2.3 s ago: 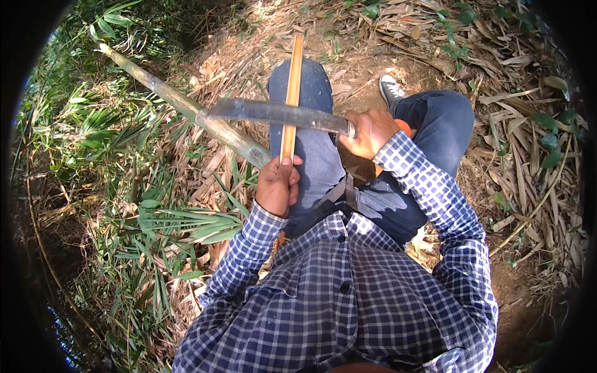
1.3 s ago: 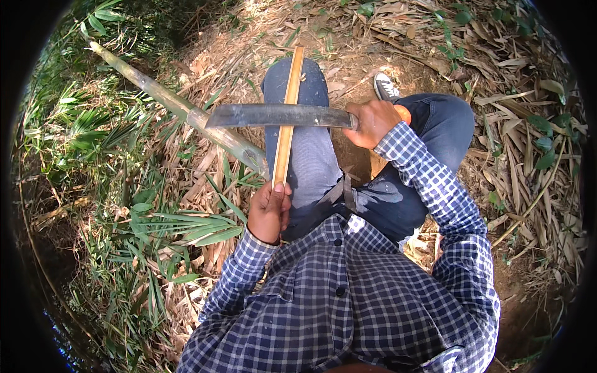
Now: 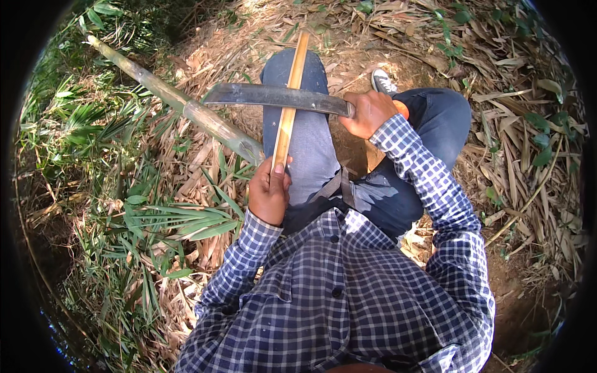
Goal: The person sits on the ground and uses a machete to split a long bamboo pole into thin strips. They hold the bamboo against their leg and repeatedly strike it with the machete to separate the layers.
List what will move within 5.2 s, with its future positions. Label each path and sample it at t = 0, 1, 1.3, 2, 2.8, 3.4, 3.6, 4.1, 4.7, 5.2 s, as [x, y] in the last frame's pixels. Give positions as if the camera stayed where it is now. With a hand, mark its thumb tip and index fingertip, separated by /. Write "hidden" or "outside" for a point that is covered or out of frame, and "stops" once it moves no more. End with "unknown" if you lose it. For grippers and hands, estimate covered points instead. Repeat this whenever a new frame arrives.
machete with orange handle: [306, 100] [307, 92] [306, 88] [303, 90] [304, 132] [308, 131] [308, 123] [323, 66] [355, 27] [315, 62]
thin yellow bamboo strip: [290, 106] [291, 113] [289, 113] [284, 116] [290, 105] [290, 113] [289, 114] [290, 124] [280, 112] [255, 101]
left hand: [280, 163]/[291, 157] [282, 174]/[292, 172] [280, 174]/[291, 171] [277, 181]/[286, 177] [284, 160]/[298, 167] [284, 175]/[297, 183] [284, 177]/[295, 186] [280, 185]/[293, 194] [276, 156]/[299, 159] [275, 138]/[279, 144]
right hand: [343, 117]/[348, 107] [342, 112]/[346, 101] [342, 109]/[344, 99] [339, 99]/[345, 91] [336, 145]/[344, 132] [345, 138]/[350, 129] [347, 136]/[350, 126] [357, 92]/[360, 82] [364, 61]/[366, 62] [339, 61]/[342, 58]

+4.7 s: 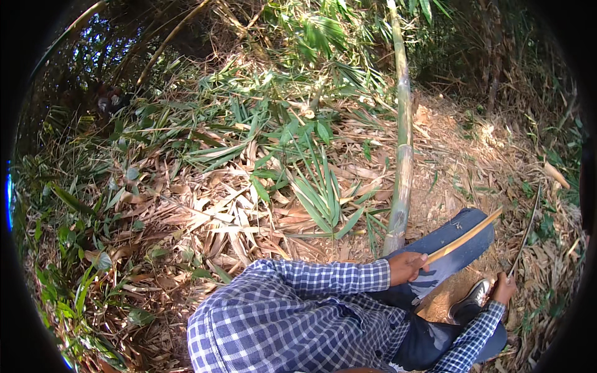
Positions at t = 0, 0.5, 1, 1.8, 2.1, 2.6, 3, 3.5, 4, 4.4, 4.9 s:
machete with orange handle: [521, 250] [491, 242] [447, 230] [454, 239] [483, 225] [429, 259] [441, 252] [493, 220] [432, 258] [459, 242] [449, 246]
thin yellow bamboo strip: [457, 242] [457, 219] [458, 209] [451, 228] [448, 229] [448, 236] [442, 239] [443, 242] [447, 236] [441, 239] [434, 244]
left hand: [427, 255]/[427, 271] [437, 247]/[431, 250] [430, 242]/[428, 246] [412, 254]/[413, 263] [409, 253]/[414, 265] [413, 250]/[419, 264] [405, 256]/[411, 265] [403, 254]/[411, 267] [411, 251]/[417, 262] [405, 255]/[411, 265] [394, 261]/[400, 271]
right hand: [499, 272]/[499, 273] [495, 256]/[497, 256] [453, 264]/[462, 257] [462, 269]/[469, 263] [475, 268]/[478, 266] [437, 290]/[445, 287] [452, 279]/[458, 275] [483, 257]/[489, 254] [439, 287]/[446, 285] [452, 278]/[457, 276] [455, 274]/[461, 271]

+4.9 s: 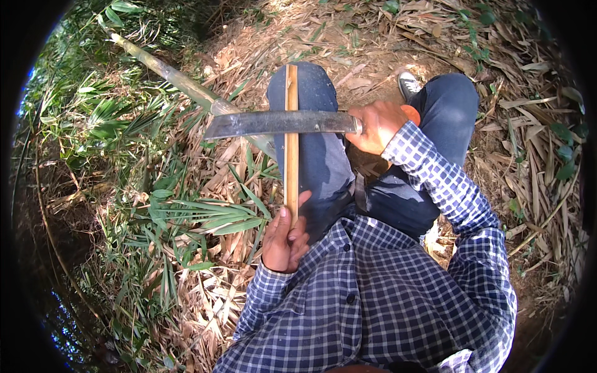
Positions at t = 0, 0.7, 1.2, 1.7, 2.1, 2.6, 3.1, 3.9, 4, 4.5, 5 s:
machete with orange handle: [312, 121] [307, 150] [314, 154] [317, 107] [313, 116] [313, 145] [321, 111] [318, 139] [320, 122] [406, 65] [531, 105]
thin yellow bamboo strip: [292, 145] [291, 150] [288, 146] [292, 151] [290, 152] [289, 152] [287, 152] [290, 141] [289, 141] [384, 80] [485, 134]
left hand: [280, 206]/[305, 195] [280, 199]/[300, 198] [281, 204]/[294, 207] [282, 214]/[295, 217] [281, 214]/[296, 220] [278, 215]/[293, 222] [281, 216]/[291, 220] [279, 201]/[295, 207] [279, 203]/[294, 208] [361, 145]/[368, 154] [244, 66]/[236, 61]
right hand: [351, 126]/[354, 116] [351, 166]/[357, 152] [355, 158]/[359, 144] [356, 126]/[359, 113] [353, 137]/[355, 127] [361, 157]/[362, 145] [364, 123]/[362, 110] [362, 136]/[364, 123] [363, 127]/[366, 115] [384, 108]/[378, 110] [486, 134]/[486, 129]

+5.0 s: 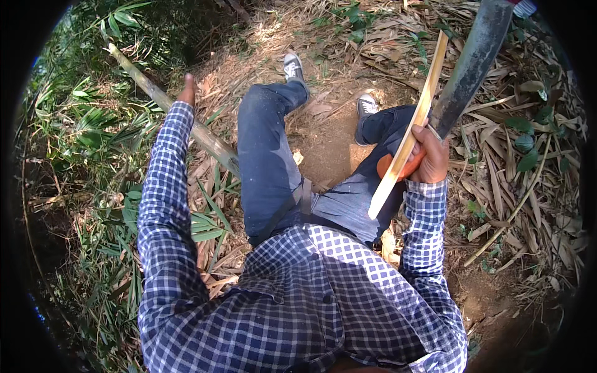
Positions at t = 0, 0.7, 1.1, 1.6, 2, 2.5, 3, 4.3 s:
machete with orange handle: [458, 91] [450, 90] [427, 79] [378, 63] [383, 67] [394, 72] [387, 59] [296, 95]
thin yellow bamboo strip: [415, 128] [412, 131] [398, 131] [361, 96] [364, 99] [382, 98] [372, 89] [274, 104]
left hand: [218, 90]/[213, 86] [324, 166]/[319, 162] [250, 93]/[237, 90] [283, 176]/[276, 158] [274, 180]/[258, 157] [284, 131]/[275, 115] [324, 139]/[319, 143] [279, 139]/[289, 141]
right hand: [415, 127]/[416, 123] [408, 140]/[408, 135] [397, 135]/[396, 138] [362, 89]/[364, 95] [366, 86]/[369, 95] [382, 84]/[377, 88] [372, 82]/[376, 93] [309, 123]/[312, 119]

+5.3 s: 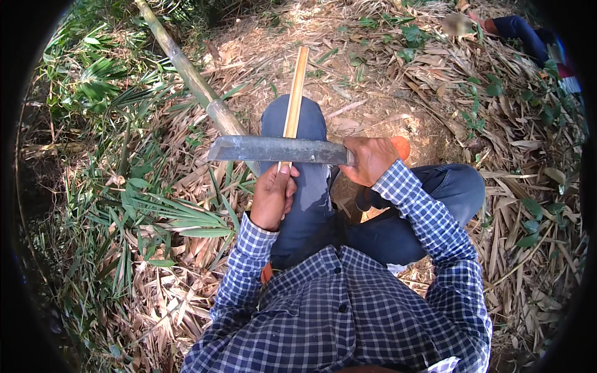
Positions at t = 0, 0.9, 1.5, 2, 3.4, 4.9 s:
machete with orange handle: [308, 151] [308, 138] [310, 111] [339, 55] [316, 94] [308, 86]
thin yellow bamboo strip: [293, 114] [288, 121] [288, 124] [290, 124] [284, 127] [282, 129]
left hand: [285, 164]/[296, 176] [280, 180]/[289, 191] stops
right hand: [345, 159]/[351, 148] [345, 142]/[347, 131] [346, 119]/[352, 113] [360, 88]/[364, 82] [357, 108]/[359, 98] [343, 106]/[346, 93]

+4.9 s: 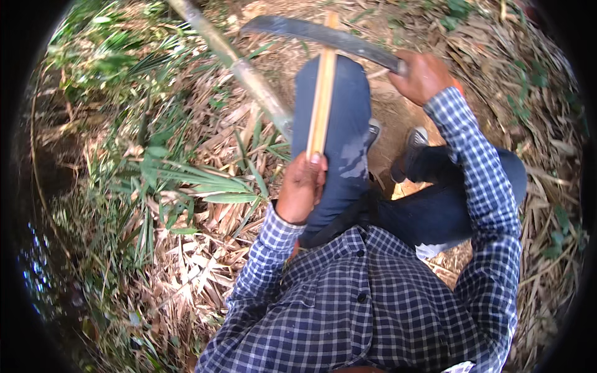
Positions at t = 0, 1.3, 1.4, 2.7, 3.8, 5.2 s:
machete with orange handle: [355, 46] [356, 89] [363, 79] [368, 56] [370, 51] [341, 113]
thin yellow bamboo strip: [324, 91] [338, 88] [340, 87] [320, 109] [311, 45] [335, 63]
left hand: [316, 153]/[325, 167] [323, 156]/[331, 172] [323, 155]/[331, 171] [276, 138]/[275, 145] [314, 109]/[326, 117] [322, 122]/[332, 135]
right hand: [395, 74]/[399, 60] [397, 90]/[399, 80] [399, 82]/[401, 73] [393, 84]/[399, 66] [380, 104]/[390, 105] [377, 133]/[385, 116]

